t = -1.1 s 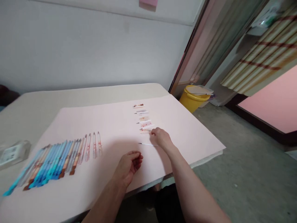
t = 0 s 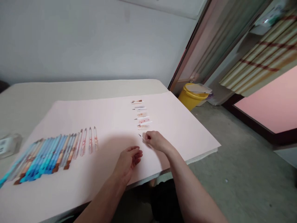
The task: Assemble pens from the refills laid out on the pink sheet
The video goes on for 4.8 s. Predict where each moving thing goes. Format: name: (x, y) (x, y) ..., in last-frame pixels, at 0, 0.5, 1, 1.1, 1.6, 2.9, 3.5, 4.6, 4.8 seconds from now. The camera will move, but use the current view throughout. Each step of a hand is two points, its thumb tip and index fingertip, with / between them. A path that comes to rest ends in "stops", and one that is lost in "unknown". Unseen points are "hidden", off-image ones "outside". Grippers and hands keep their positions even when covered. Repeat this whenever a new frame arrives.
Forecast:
thin white pen refill: (145, 140) (142, 140) (142, 140) (142, 140) (126, 141) (124, 140) (123, 149) (131, 159) (131, 159)
left hand: (140, 149)/(139, 147) (132, 143)/(134, 145) (121, 137)/(122, 138) (121, 138)/(121, 138) (115, 137)/(116, 137) (121, 136)/(123, 136) (119, 137)/(121, 139) (133, 144)/(135, 150) (134, 145)/(135, 151)
right hand: (148, 141)/(146, 142) (135, 145)/(131, 146) (147, 134)/(147, 136) (144, 138)/(145, 139) (132, 142)/(130, 142) (129, 141)/(127, 143) (128, 138)/(127, 142) (135, 131)/(135, 126) (134, 131)/(134, 124)

